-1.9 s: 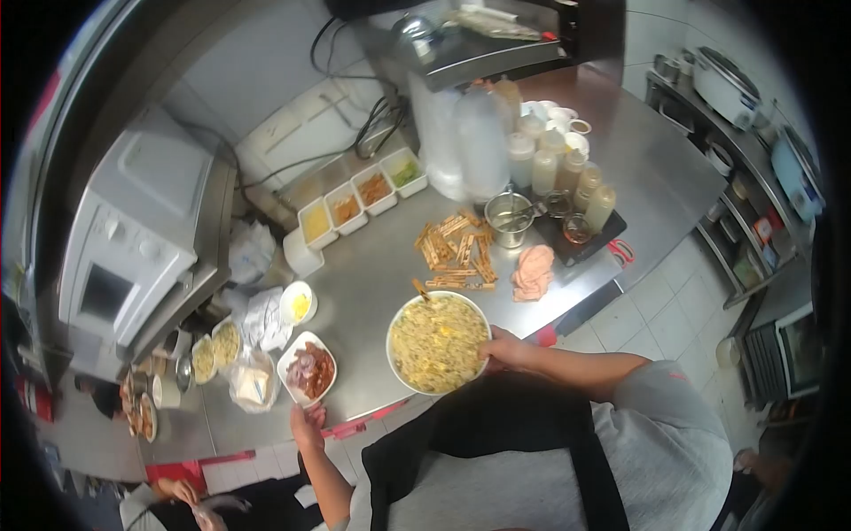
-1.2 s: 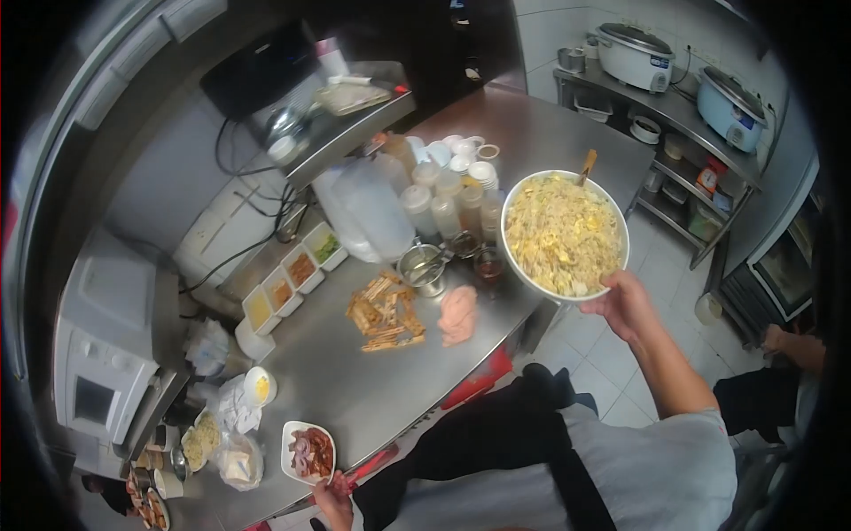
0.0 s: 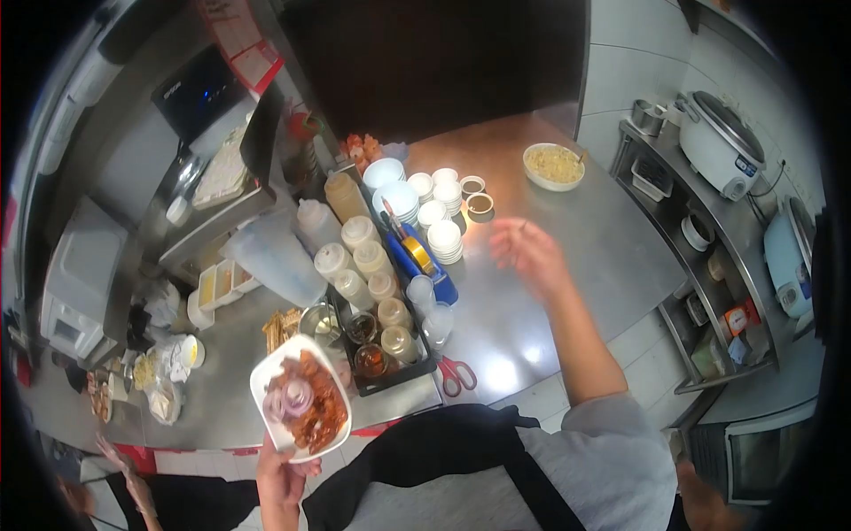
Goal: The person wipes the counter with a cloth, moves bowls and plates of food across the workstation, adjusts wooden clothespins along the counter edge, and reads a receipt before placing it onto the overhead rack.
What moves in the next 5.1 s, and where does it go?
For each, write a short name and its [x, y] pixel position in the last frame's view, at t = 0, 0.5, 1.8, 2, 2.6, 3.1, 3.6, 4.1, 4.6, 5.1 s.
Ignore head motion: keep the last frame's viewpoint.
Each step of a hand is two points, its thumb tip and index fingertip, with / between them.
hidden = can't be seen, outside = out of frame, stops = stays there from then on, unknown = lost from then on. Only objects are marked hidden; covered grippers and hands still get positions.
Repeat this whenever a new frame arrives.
square white dish of meat and onion rings: [302, 397] [423, 330] [508, 182] stops
pink cloth: [336, 381] [336, 381] [336, 381] [336, 381] [336, 381] [336, 381] [335, 378] [335, 378] [232, 303] [273, 288]
pile of wooden clothespins: [281, 327] [281, 327] [281, 327] [281, 327] [281, 327] [281, 327] [280, 352] [291, 354] [286, 362] [286, 362]
left hand: [288, 452]/[289, 418] [402, 358]/[400, 324] [334, 404]/[308, 387] [333, 404]/[307, 388] [332, 404]/[305, 389] [275, 380]/[263, 359] [298, 355]/[297, 337] [272, 340]/[264, 327] [231, 402]/[219, 388] [213, 426]/[203, 415]
right hand: [514, 236]/[496, 220] [495, 333]/[474, 310] [520, 186]/[516, 182] [525, 213]/[529, 209] [542, 257]/[544, 249] [301, 389]/[292, 384] [327, 403]/[313, 392] [328, 400]/[318, 390] [209, 308]/[212, 293] [254, 310]/[254, 304]

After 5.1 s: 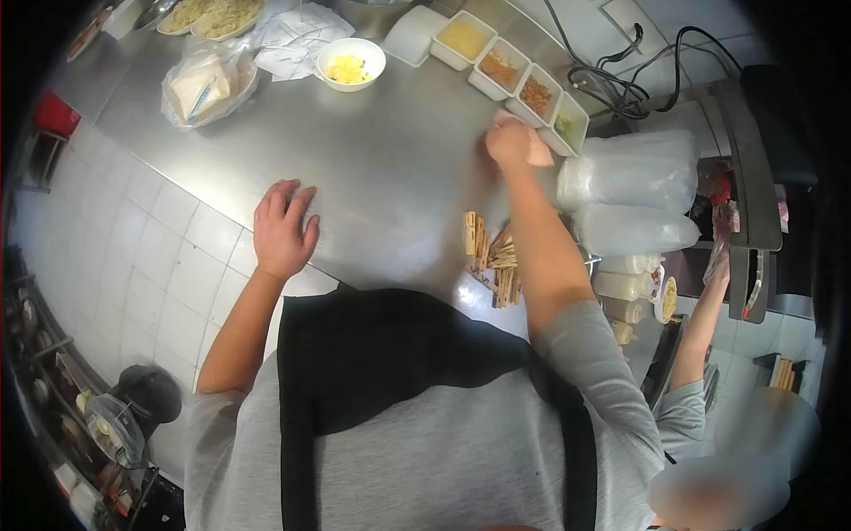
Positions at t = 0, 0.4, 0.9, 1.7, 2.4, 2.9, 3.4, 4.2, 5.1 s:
pink cloth: [527, 141] [348, 213] [493, 326] [533, 347] [480, 172] [500, 159] [488, 155] [417, 167] [382, 307]
pile of wooden clothespins: [493, 256] [493, 256] [493, 256] [522, 250] [533, 243] [527, 261] [532, 237] [526, 250] [526, 250]
left hand: [313, 218]/[313, 190] [308, 179]/[302, 153] [520, 178]/[527, 167] [516, 247]/[540, 222] [485, 300]/[505, 277] [509, 303]/[536, 255] [495, 326]/[520, 291] [360, 332]/[362, 317] [317, 318]/[328, 307]
right hand: [494, 133]/[496, 125] [370, 207]/[366, 200] [525, 330]/[521, 315] [547, 362]/[559, 321] [450, 195]/[455, 189] [530, 175]/[532, 163] [492, 190]/[492, 182] [401, 186]/[391, 186] [409, 299]/[393, 284]

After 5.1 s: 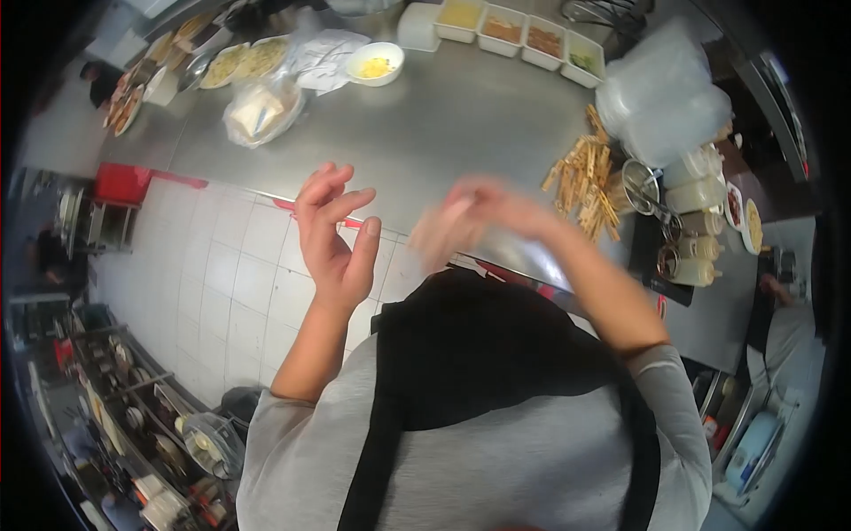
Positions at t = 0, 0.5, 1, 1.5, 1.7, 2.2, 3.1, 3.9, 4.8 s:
pink cloth: [443, 231] [395, 106] [338, 298] [446, 148] [467, 238] [650, 351] [627, 313] [546, 227] [546, 227]
left hand: [366, 217]/[370, 195] [319, 265]/[310, 247] [300, 215]/[289, 196] [407, 179]/[389, 149] [406, 182]/[392, 153] [586, 269]/[610, 253] [587, 254]/[607, 232] outside [730, 499]/[741, 499]
right hand: [465, 217]/[448, 207] [392, 128]/[385, 115] [334, 284]/[328, 283] [459, 188]/[443, 171] [509, 258]/[492, 247] [659, 349]/[655, 336] [632, 324]/[628, 311] [586, 301]/[577, 278] [723, 396]/[729, 369]

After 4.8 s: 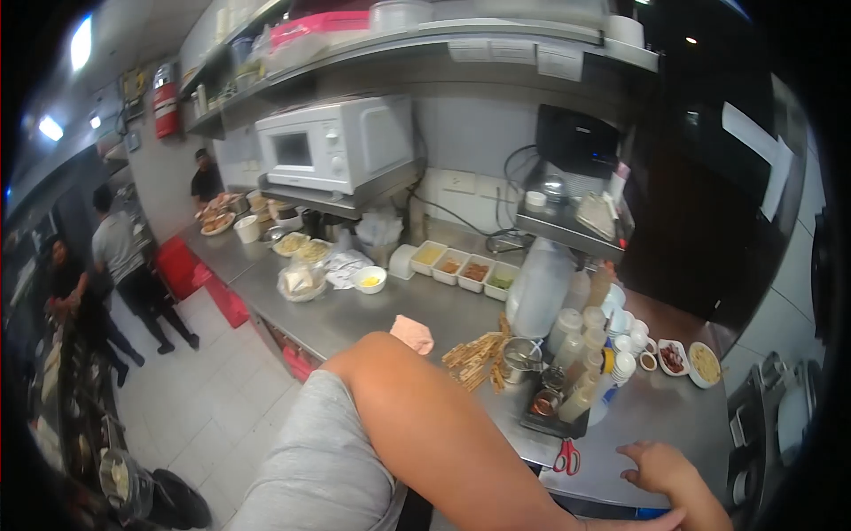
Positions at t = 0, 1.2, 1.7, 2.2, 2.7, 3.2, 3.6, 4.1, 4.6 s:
right hand: [623, 478]/[622, 452] [630, 461]/[630, 450] [624, 412]/[622, 407] [551, 494]/[551, 485] [480, 461]/[476, 455] [470, 449]/[473, 446] [466, 458]/[465, 455] [467, 460]/[463, 456] [460, 458]/[457, 454]

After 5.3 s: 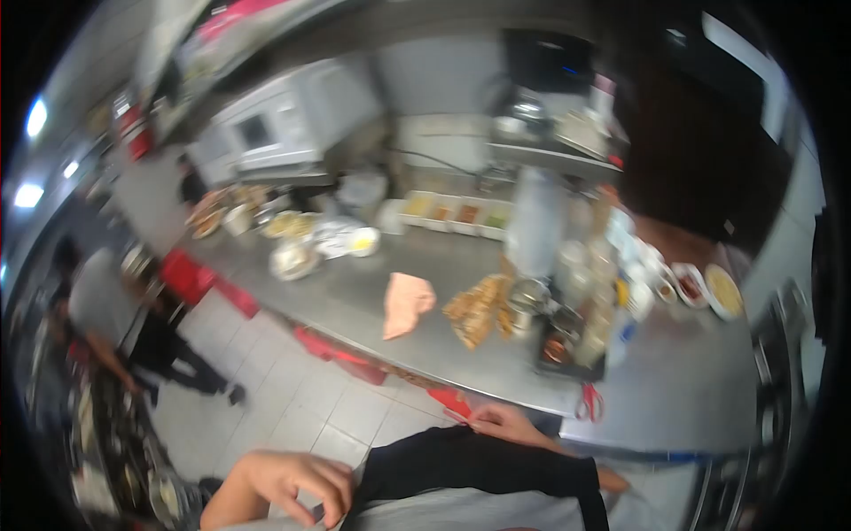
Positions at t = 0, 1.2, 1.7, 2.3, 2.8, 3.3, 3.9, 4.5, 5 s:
string with clipped wooden clothespins: [322, 374] [322, 374] [322, 374] [322, 374] [322, 374] [322, 374] [320, 333] [310, 336] [325, 344]
wooden clothespin: hidden hidden hidden hidden hidden [425, 333] [394, 365] [371, 387] [372, 381]
left hand: [315, 530]/[330, 526] [383, 499]/[388, 493] [349, 428]/[353, 413] [385, 459]/[381, 454] [358, 482]/[353, 479] [353, 393]/[353, 376] [370, 373]/[380, 369] [360, 374]/[366, 372] [367, 373]/[368, 371]
right hand: [474, 425]/[470, 423] [550, 460]/[547, 457] [582, 454]/[579, 452] [438, 350]/[435, 352] [439, 299]/[439, 296] [422, 331]/[414, 318] [375, 422]/[378, 421] [362, 393]/[369, 394] [469, 343]/[480, 335]

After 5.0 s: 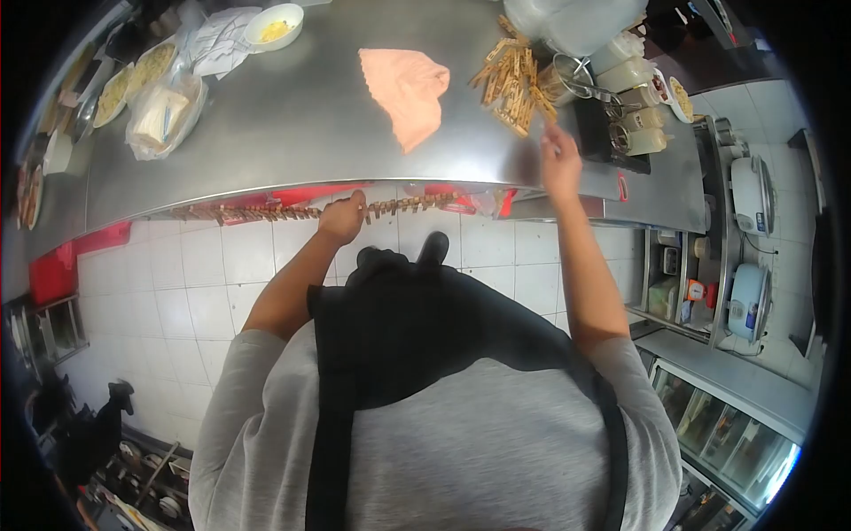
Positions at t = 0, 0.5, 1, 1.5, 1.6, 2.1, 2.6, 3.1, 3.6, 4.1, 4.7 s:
pile of wooden clothespins: [513, 80] [503, 61] [460, 37] stops
string with clipped wooden clothespins: [343, 211] [340, 215] [340, 215] [301, 209] [293, 208] [253, 203] [245, 198] [246, 220] [244, 220] [257, 206] hidden
wooden clothespin: hidden hidden hidden [493, 16] [487, 1] [351, 207] [260, 271] [206, 248] [202, 247] hidden hidden
left hand: [362, 209]/[359, 205] [362, 218]/[360, 214] [366, 219]/[365, 217] [360, 227]/[356, 194] [347, 242]/[340, 213] [191, 240]/[175, 214] [193, 218]/[201, 202] [194, 233]/[198, 223] [192, 234]/[197, 228] [200, 223]/[210, 213] [237, 221]/[236, 201]
right hand: [543, 137]/[548, 125] [470, 85]/[507, 73] [491, 34]/[501, 29] [493, 18]/[496, 15] [488, 9]/[489, 1] [364, 199]/[350, 202] [273, 290]/[262, 278] [206, 257]/[211, 259] [199, 252]/[201, 254] [214, 234]/[210, 228] [476, 78]/[482, 75]

